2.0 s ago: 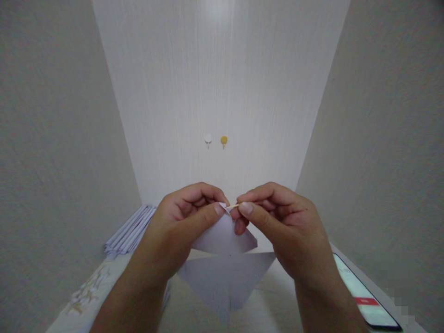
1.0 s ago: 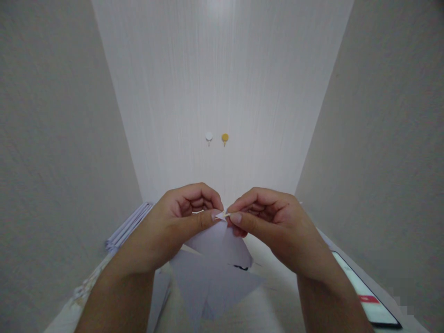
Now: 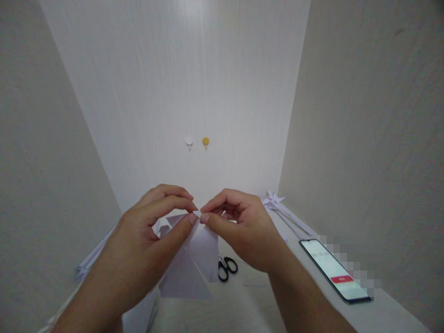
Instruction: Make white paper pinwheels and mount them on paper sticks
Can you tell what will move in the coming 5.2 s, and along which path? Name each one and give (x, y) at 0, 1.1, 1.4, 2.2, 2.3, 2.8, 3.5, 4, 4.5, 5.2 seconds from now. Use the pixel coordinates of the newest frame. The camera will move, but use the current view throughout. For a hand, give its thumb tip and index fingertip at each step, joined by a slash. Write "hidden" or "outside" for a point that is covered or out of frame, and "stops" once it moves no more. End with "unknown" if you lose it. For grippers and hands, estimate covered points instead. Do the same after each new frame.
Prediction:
white paper pinwheel: (190, 253) (194, 216) (196, 221) (201, 231) (201, 232) (200, 235) (200, 241) (194, 246) (196, 238) (193, 248)
wooden toothpick: hidden (211, 199) (210, 205) (208, 207) (208, 206) (210, 207) (207, 214) (209, 214) (209, 210) (206, 216)
left hand: (199, 212)/(201, 213) (190, 194)/(188, 192) (193, 201)/(188, 184) (202, 205)/(206, 210) (202, 206)/(206, 211) (203, 207)/(208, 215) (203, 213)/(207, 222) (198, 212)/(188, 210) (197, 211)/(203, 212) (201, 217)/(199, 220)
right hand: (199, 219)/(202, 216) (211, 205)/(214, 199) (212, 207)/(212, 204) (212, 210)/(209, 209) (213, 210)/(211, 208) (215, 212)/(211, 210) (215, 213)/(208, 216) (212, 215)/(211, 216) (215, 213)/(210, 215) (213, 215)/(207, 218)

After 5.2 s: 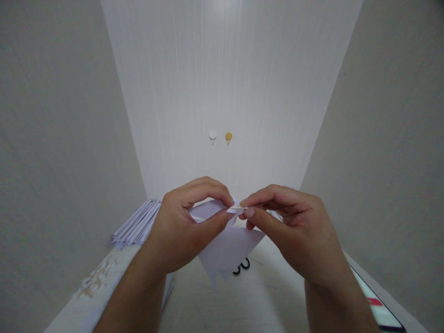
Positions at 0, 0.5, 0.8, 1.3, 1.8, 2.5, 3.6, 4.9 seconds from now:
left hand: (234, 209)/(233, 211) (227, 210)/(223, 209) (225, 206)/(226, 205) (226, 204)/(238, 202) (230, 204)/(233, 211) (234, 207)/(223, 205) (232, 204)/(236, 205) (231, 199)/(233, 199)
right hand: (245, 208)/(240, 210) (246, 206)/(246, 203) (245, 207)/(245, 205) (244, 206)/(244, 207) (241, 210)/(243, 211) (241, 209)/(241, 210) (242, 208)/(241, 206) (239, 206)/(241, 204)

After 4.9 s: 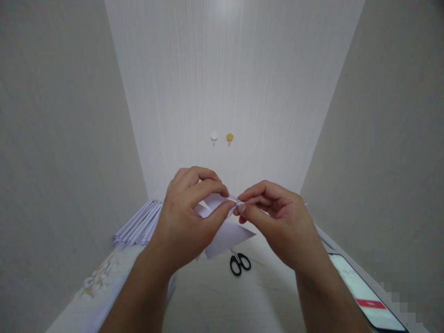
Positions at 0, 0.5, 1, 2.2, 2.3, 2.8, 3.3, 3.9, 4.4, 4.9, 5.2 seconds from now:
white paper pinwheel: (225, 230) (224, 233) (217, 211) (221, 218) (221, 219) (221, 228) (221, 222) (222, 215) (225, 215) (224, 214) (225, 208)
left hand: (228, 198)/(230, 198) (229, 201)/(227, 196) (213, 187)/(207, 177) (225, 196)/(230, 203) (226, 197)/(231, 203) (229, 201)/(234, 210) (220, 201)/(228, 209) (228, 206)/(234, 210) (229, 205)/(236, 210) (226, 205)/(228, 195) (227, 202)/(222, 187)
right hand: (236, 205)/(238, 203) (237, 210)/(237, 207) (238, 205)/(239, 204) (236, 202)/(236, 205) (236, 202)/(235, 204) (236, 204)/(234, 206) (239, 207)/(239, 208) (235, 208)/(235, 209) (237, 211)/(239, 206) (239, 215)/(233, 205) (241, 210)/(232, 199)

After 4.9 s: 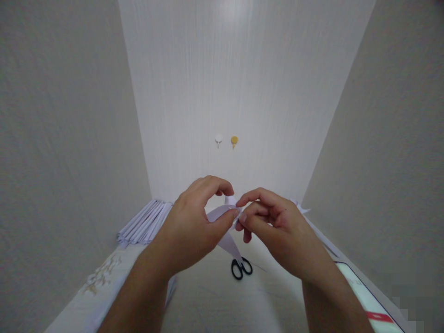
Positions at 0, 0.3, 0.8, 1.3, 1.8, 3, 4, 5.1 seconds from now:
white paper pinwheel: (228, 217) (229, 211) (232, 205) (229, 201) (233, 209) stops
wooden toothpick: (241, 208) (241, 208) (248, 198) (240, 206) (238, 208) (239, 203) stops
left hand: (230, 208)/(232, 199) (232, 206)/(226, 191) (225, 198)/(218, 198) (219, 190)/(221, 190) (228, 201)/(233, 205) (228, 201)/(236, 208) (227, 201)/(233, 202) (226, 198)/(232, 207)
right hand: (242, 219)/(237, 209) (245, 214)/(237, 203) (249, 202)/(249, 199) (243, 211)/(243, 210) (242, 211)/(241, 213) (245, 206)/(246, 209) stops

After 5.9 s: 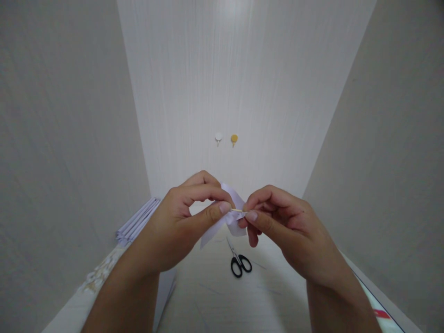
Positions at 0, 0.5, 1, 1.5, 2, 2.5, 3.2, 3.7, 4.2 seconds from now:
white paper pinwheel: (230, 215) (230, 211) (230, 211) (230, 208) (233, 208) (235, 209) (235, 207) stops
wooden toothpick: (238, 210) (239, 208) (237, 209) (238, 211) (242, 199) stops
left hand: (229, 204)/(238, 212) (229, 201)/(221, 202) (229, 202)/(219, 198) (237, 200)/(231, 197) (231, 197)/(234, 200) (231, 198)/(233, 204) (228, 197)/(233, 202) stops
right hand: (245, 212)/(245, 216) (245, 210)/(246, 212) (244, 210)/(243, 214) (245, 213)/(243, 215) (249, 203)/(250, 205) stops

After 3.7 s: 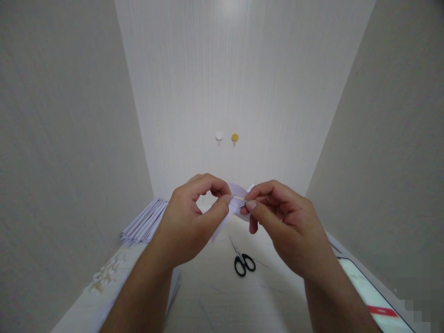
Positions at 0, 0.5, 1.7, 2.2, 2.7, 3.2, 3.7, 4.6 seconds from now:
white paper pinwheel: (235, 203) (235, 202) (233, 205) (235, 213) stops
wooden toothpick: (239, 198) (239, 198) (241, 198) (241, 205) (242, 210) (243, 206) (242, 209) (241, 211)
left hand: (227, 196)/(230, 203) (226, 196)/(232, 203) (226, 194)/(232, 200) (231, 199)/(238, 207) (233, 202)/(239, 208) (234, 202)/(239, 211) (232, 205)/(239, 214) (234, 202)/(243, 207)

